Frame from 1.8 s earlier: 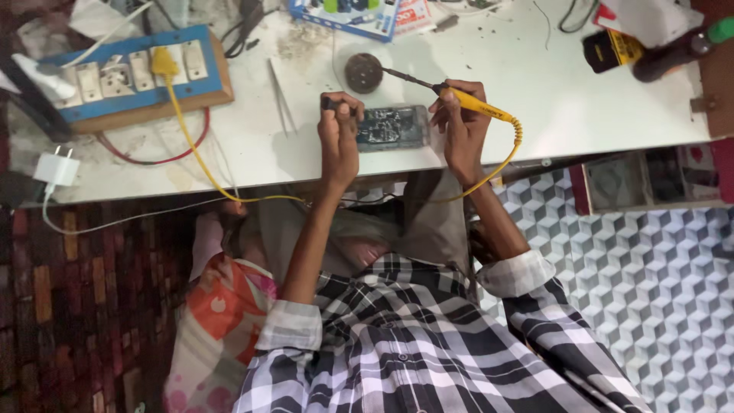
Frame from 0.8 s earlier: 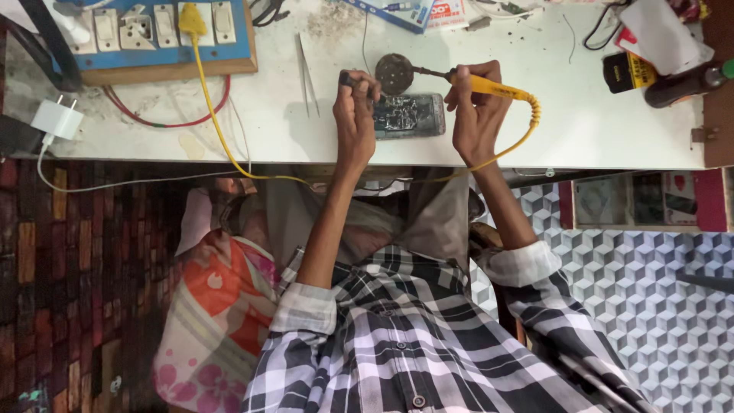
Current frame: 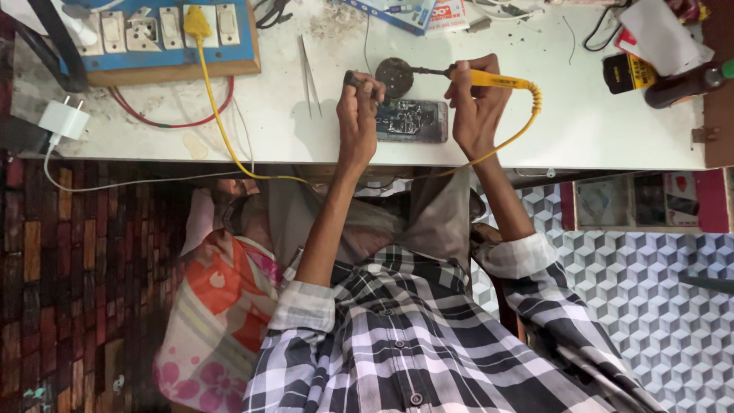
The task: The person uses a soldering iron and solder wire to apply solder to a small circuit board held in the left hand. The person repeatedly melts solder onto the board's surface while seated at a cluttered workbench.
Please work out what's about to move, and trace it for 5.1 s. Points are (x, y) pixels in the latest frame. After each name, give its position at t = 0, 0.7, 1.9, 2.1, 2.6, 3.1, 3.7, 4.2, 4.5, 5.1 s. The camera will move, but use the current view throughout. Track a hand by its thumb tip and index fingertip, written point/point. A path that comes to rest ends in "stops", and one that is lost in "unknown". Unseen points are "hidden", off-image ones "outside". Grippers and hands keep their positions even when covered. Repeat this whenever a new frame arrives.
yellow soldering iron: (470, 77) (463, 85) (511, 95) (502, 115) (491, 123) (496, 113) (513, 128) (508, 118) (495, 117) (488, 117)
black screwdriver: (361, 87) (360, 90) (345, 97) (355, 84) (370, 90) (366, 91) (360, 88) (366, 77) (354, 79) (344, 85)
left hand: (367, 82)/(375, 88) (366, 84)/(375, 90) (348, 89)/(357, 92) (359, 77)/(366, 81) (379, 82)/(387, 91) (371, 86)/(380, 90) (362, 80)/(370, 86) (366, 75)/(373, 79) (380, 79)/(381, 87) (359, 77)/(365, 82)
right hand: (461, 62)/(460, 77) (455, 73)/(453, 85) (504, 96)/(517, 85) (503, 119)/(503, 111) (484, 123)/(489, 110) (490, 114)/(499, 102) (517, 120)/(508, 116) (504, 117)/(508, 108) (491, 120)/(499, 110) (486, 118)/(490, 106)

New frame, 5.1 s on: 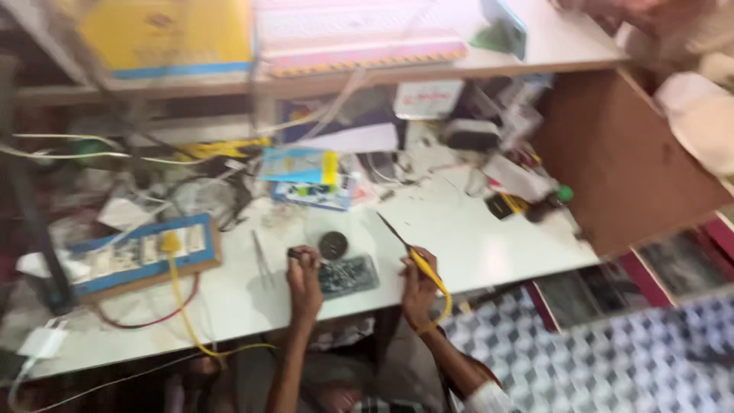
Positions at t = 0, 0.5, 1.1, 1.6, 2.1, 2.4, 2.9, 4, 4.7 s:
yellow soldering iron: (416, 256) (422, 257) (429, 252) (443, 250) (444, 249) (437, 245) (426, 244) (425, 266) (424, 261)
black screwdriver: (302, 257) (304, 254) (306, 253) (310, 251) (314, 243) (325, 253) (327, 258) (313, 257) (314, 252)
left hand: (311, 250)/(318, 251) (313, 246)/(321, 248) (309, 249)/(318, 254) (313, 248)/(321, 250) (319, 244)/(325, 245) (328, 250)/(336, 251) (332, 258)/(336, 256) (311, 254)/(322, 250) (310, 249)/(323, 249)
right hand: (414, 257)/(416, 247) (421, 258)/(425, 248) (427, 255)/(427, 245) (437, 250)/(444, 243) (442, 249)/(440, 237) (439, 246)/(432, 241) (419, 245)/(424, 237) (421, 256)/(420, 263) (422, 251)/(421, 258)

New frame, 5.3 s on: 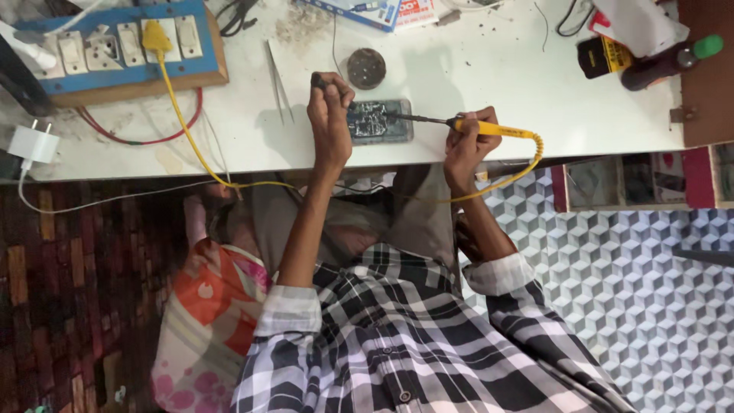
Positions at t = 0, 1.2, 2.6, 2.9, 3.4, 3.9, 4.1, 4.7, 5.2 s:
yellow soldering iron: (466, 125) (463, 123) (463, 127) (459, 125) (458, 122) (455, 123) (453, 125) stops
black screwdriver: (330, 89) (326, 90) (323, 86) (319, 94) (321, 91) (329, 99) (339, 104) hidden hidden
left hand: (328, 83)/(342, 82) (327, 85)/(340, 89) (322, 84)/(335, 88) (315, 94)/(330, 94) (321, 88)/(334, 91) (318, 90)/(331, 99) (324, 88)/(332, 105) (325, 95)/(325, 104) unknown
right hand: (473, 110)/(469, 123) (470, 108)/(467, 125) (470, 113)/(465, 125) (466, 111)/(462, 125) (464, 109)/(460, 124) (460, 110)/(457, 124) (459, 112)/(456, 125) stops

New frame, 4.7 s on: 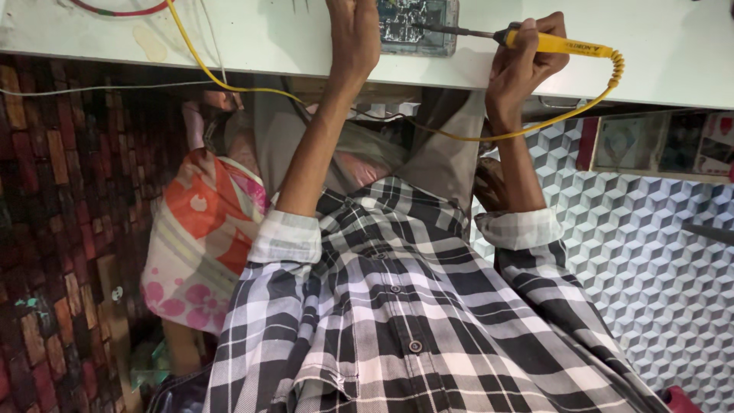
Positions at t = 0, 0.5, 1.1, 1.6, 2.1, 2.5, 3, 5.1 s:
yellow soldering iron: (522, 40) (518, 40) (523, 34) (524, 23) (526, 25) (534, 27) (536, 34) (551, 37)
right hand: (534, 21)/(522, 40) (531, 25)/(522, 39) (535, 17)/(523, 37) (538, 6)/(522, 26) (538, 3)/(526, 27) (549, 9)/(539, 33) (552, 13)/(537, 33) (565, 23)/(553, 23)

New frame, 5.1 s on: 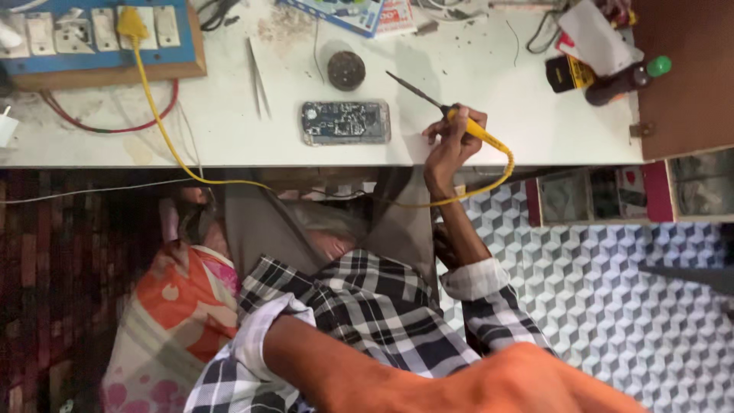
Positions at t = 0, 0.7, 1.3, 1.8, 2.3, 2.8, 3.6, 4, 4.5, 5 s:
yellow soldering iron: (456, 118) (449, 101) (435, 124) (442, 144) (449, 144) (455, 132) (448, 158) (460, 155) (471, 170) (489, 192)
black screwdriver: hidden (327, 48) hidden hidden (376, 137) (369, 138) (375, 146) hidden hidden hidden
round flux tin: (345, 70) (352, 68) (374, 65) (372, 76) (378, 82) (374, 87) (377, 89) (383, 96) (384, 101) (392, 106)
left hand: (587, 382)/(595, 387) (360, 91)/(325, 67) (370, 97)/(357, 43) (369, 104)/(356, 58) (372, 108)/(360, 69) (363, 111)/(353, 70) (377, 115)/(359, 77) (383, 118)/(366, 81) (385, 125)/(367, 90) (396, 133)/(372, 95)
right hand: (463, 108)/(456, 108) (451, 100)/(453, 96) (423, 118)/(433, 109) (430, 123)/(435, 136) (441, 126)/(446, 139) (451, 113)/(451, 126) (441, 134)/(444, 152) (458, 129)/(463, 144) (465, 143)/(464, 153) (486, 168)/(479, 167)

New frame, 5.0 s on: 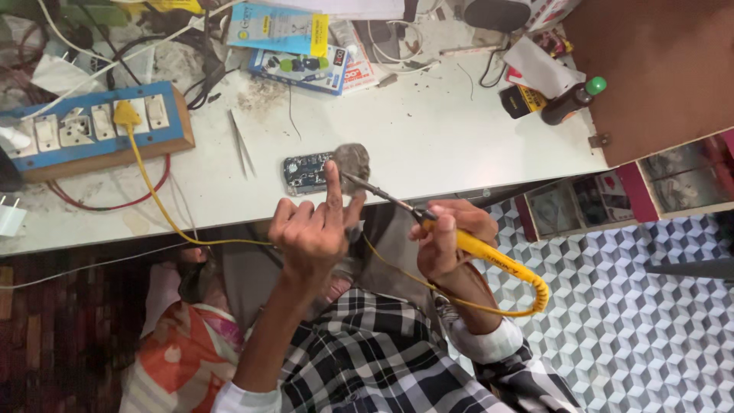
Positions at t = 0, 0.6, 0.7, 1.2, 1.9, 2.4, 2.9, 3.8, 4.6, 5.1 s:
yellow soldering iron: (450, 233) (446, 240) (458, 233) (462, 220) (469, 161) (446, 156) (430, 152) (425, 156) (425, 149) (433, 149)
black screwdriver: hidden (337, 244) (348, 247) (313, 202) (277, 154) (260, 188) (296, 139) (289, 149) (294, 143) (298, 147)
round flux tin: (351, 166) (340, 169) (350, 173) (327, 153) (319, 130) stops
left hand: (361, 187)/(331, 159) (350, 192)/(319, 169) (351, 197)/(330, 174) (347, 174)/(302, 151) (305, 147)/(264, 131) (253, 179)/(258, 167) (292, 135)/(304, 127) (286, 138)/(295, 136) (294, 141)/(304, 140) (299, 145)/(311, 144)
right hand: (443, 212)/(438, 210) (440, 219)/(441, 223) (458, 217)/(456, 215) (463, 198)/(457, 198) (459, 166)/(474, 152) (457, 147)/(447, 153) (436, 147)/(429, 151) (429, 146)/(423, 155) (431, 146)/(424, 142) (441, 136)/(435, 148)

